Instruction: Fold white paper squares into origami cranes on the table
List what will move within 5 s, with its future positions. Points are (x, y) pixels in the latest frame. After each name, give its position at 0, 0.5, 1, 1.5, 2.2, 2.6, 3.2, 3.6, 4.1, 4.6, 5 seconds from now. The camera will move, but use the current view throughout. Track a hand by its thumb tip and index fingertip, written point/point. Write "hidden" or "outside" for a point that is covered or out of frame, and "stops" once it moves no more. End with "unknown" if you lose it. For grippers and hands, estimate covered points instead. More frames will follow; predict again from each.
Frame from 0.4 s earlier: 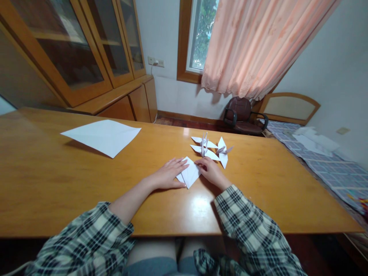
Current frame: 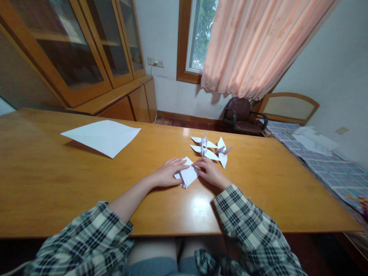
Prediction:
left hand: (182, 181)/(190, 168) (184, 169)/(189, 165) (182, 174)/(188, 170) (182, 169)/(185, 168) (180, 161)/(181, 159) (179, 162)/(181, 152) (182, 165)/(188, 158) (186, 171)/(188, 158) (183, 173)/(186, 162) stops
right hand: (197, 169)/(192, 166) (200, 176)/(189, 164) (197, 176)/(190, 164) (196, 172)/(190, 165) (194, 166)/(192, 165) (194, 164)/(193, 160) (192, 166)/(189, 160) (191, 170)/(187, 163) (189, 175)/(185, 164) (189, 174)/(186, 163) (190, 175)/(188, 164)

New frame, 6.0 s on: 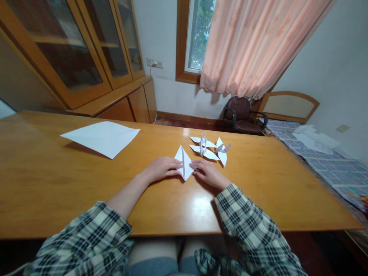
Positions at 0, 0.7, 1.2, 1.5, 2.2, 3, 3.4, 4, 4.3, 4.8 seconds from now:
left hand: (180, 174)/(184, 169) (177, 164)/(184, 162) (185, 164)/(183, 161) (184, 160)/(183, 157) (188, 168)/(184, 169) (179, 162)/(182, 155) (185, 167)/(187, 163) (183, 171)/(186, 166) (183, 170)/(189, 165) (182, 171)/(189, 169)
right hand: (195, 172)/(189, 165) (197, 169)/(189, 161) (195, 165)/(196, 165) (196, 163)/(199, 162) (195, 164)/(199, 162) (193, 170)/(195, 163) (193, 165)/(195, 165) (192, 176)/(195, 184) (202, 168)/(198, 167) (201, 172)/(195, 159)

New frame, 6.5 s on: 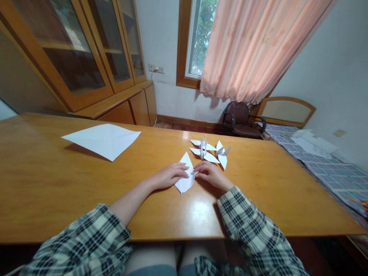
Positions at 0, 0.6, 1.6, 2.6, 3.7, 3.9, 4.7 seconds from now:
left hand: (182, 177)/(188, 179) (183, 189)/(184, 180) (180, 192)/(186, 172) (187, 182)/(186, 177) (184, 192)/(187, 175) stops
right hand: (196, 175)/(193, 173) (192, 172)/(192, 173) (189, 170)/(192, 173) (191, 171)/(192, 172) (185, 184)/(192, 170) (186, 180)/(194, 170) (193, 169)/(197, 167)

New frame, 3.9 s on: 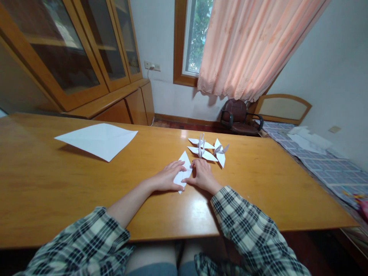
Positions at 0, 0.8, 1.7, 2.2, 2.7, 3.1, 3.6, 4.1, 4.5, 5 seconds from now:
left hand: (183, 191)/(186, 173) (183, 191)/(186, 170) (182, 192)/(185, 170) (184, 187)/(184, 168) (175, 170)/(180, 168) (171, 169)/(180, 168) (172, 179)/(182, 173) (170, 176)/(180, 171) (175, 172)/(179, 172) (181, 168)/(179, 172)
right hand: (184, 179)/(192, 168) (191, 168)/(195, 166) (191, 167)/(195, 166) (191, 167)/(191, 166) (188, 173)/(185, 171) (188, 175)/(186, 170) (189, 173)/(185, 168) stops

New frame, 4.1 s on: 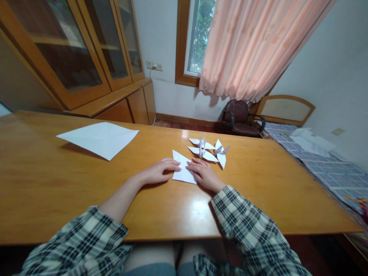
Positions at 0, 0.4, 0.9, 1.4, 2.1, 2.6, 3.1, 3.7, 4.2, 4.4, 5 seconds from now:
left hand: (170, 176)/(181, 171) (175, 173)/(180, 173) (181, 169)/(179, 172) stops

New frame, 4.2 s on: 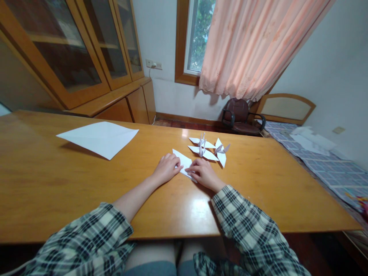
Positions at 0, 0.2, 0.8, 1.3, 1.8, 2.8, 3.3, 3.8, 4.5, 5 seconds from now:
right hand: (189, 173)/(186, 171) (189, 173)/(186, 171) (189, 173)/(186, 171) (189, 173)/(186, 171) (186, 174)/(187, 171) (188, 178)/(187, 171) (191, 181)/(188, 172) (192, 179)/(189, 171) (188, 177)/(185, 170) (192, 170)/(187, 164)

